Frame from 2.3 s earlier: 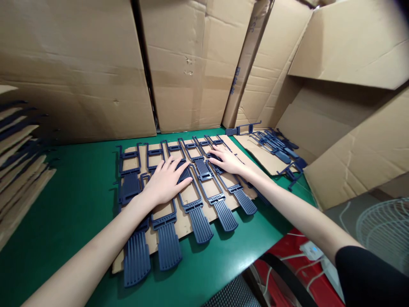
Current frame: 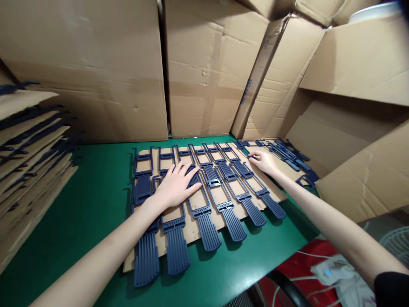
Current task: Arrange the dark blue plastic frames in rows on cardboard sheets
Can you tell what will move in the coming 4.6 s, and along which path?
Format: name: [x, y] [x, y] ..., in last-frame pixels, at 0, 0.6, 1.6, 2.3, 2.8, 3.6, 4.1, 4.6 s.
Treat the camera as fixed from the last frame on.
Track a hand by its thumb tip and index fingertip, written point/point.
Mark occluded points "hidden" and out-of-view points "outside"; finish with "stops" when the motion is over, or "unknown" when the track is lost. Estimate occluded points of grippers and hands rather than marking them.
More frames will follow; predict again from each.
dark blue plastic frame: hidden hidden hidden hidden [284, 155] [285, 160] [287, 144] [291, 146]
right hand: [251, 158]/[248, 157] [244, 157]/[244, 155] [242, 157]/[241, 156] [241, 157]/[239, 155] [269, 158]/[272, 158] [271, 160]/[274, 161] [290, 137]/[282, 145] [284, 152]/[294, 147]

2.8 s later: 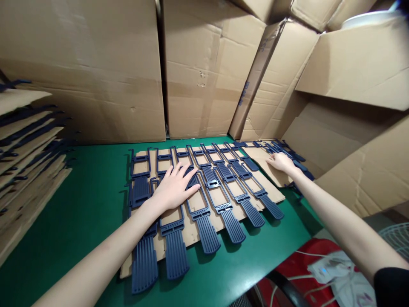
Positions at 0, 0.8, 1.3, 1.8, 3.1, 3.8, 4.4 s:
dark blue plastic frame: [281, 156] [282, 161] [284, 145] [288, 148] [250, 156] [252, 157] [270, 168]
right hand: [267, 159]/[269, 158] [268, 161]/[272, 162] [287, 139]/[280, 146] [281, 154]/[291, 148] [247, 163]/[251, 153] [247, 161]/[251, 152] [266, 176]/[272, 164]

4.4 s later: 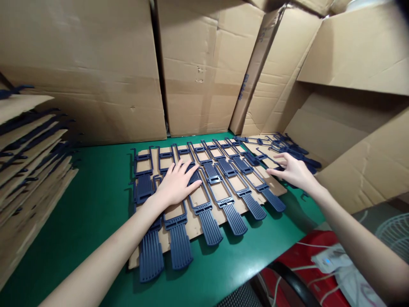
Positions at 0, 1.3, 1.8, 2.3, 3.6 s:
dark blue plastic frame: [271, 162] [269, 178] [270, 178] [270, 180] [281, 180]
right hand: [267, 170]/[273, 158] [272, 174]/[273, 170] [283, 177]/[279, 179] [291, 190]/[283, 191] [290, 186]/[287, 192]

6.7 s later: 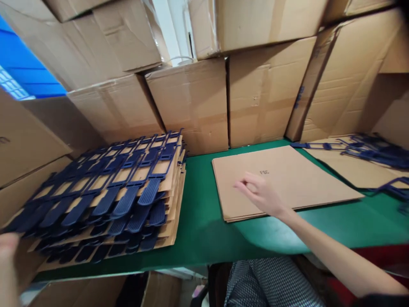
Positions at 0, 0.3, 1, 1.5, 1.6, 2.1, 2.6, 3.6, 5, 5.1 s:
dark blue plastic frame: hidden hidden hidden hidden hidden [317, 159] [319, 152] [262, 177] [244, 171] [245, 171]
right hand: [237, 182]/[237, 188] [354, 175]/[349, 174] [362, 128]/[376, 129] [343, 142]/[347, 144] [333, 147]/[334, 149] [303, 160]/[310, 166] [302, 157]/[304, 156] [276, 167]/[269, 166] [295, 148]/[286, 155] [309, 141]/[300, 151]

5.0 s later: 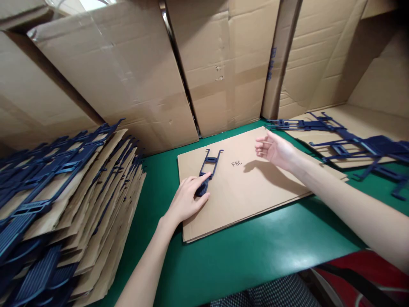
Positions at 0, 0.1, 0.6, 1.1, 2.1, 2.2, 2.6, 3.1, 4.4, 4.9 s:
dark blue plastic frame: [208, 171] [208, 169] [185, 167] [184, 166] [187, 165] [187, 165] [188, 165] stops
dark blue plastic frame: hidden hidden [334, 143] [315, 140] [253, 175] [250, 178] [234, 170] [219, 190] [192, 198] [196, 199]
left hand: [206, 193]/[212, 175] [204, 190]/[211, 178] [192, 180]/[187, 167] [185, 182]/[186, 170] [192, 182]/[195, 177] [192, 182]/[195, 177] [191, 181]/[195, 174] [191, 178]/[196, 173] [190, 184]/[193, 176] [199, 187]/[199, 173]
right hand: [267, 131]/[258, 142] [284, 120]/[274, 133] [301, 142]/[305, 141] [290, 133]/[289, 132] [259, 160]/[247, 162] [257, 161]/[246, 163] [252, 169]/[243, 164] [236, 195]/[229, 195] [235, 222]/[221, 213] [234, 220]/[221, 215]

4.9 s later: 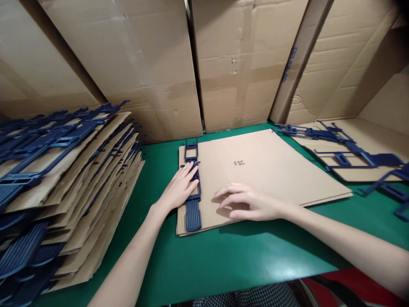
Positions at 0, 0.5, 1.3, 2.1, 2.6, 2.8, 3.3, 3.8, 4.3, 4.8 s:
dark blue plastic frame: [353, 159] [353, 159] [353, 159] [353, 159] [354, 159] [354, 160] [302, 155] [265, 174] [266, 175] [248, 167]
right hand: [232, 218]/[218, 211] [231, 217]/[220, 212] [231, 216]/[222, 214] [247, 164]/[241, 157] [304, 149]/[313, 149] [306, 148]/[313, 145] [285, 141]/[280, 140] [263, 156]/[251, 156] [260, 162]/[254, 160] [257, 162]/[263, 164]

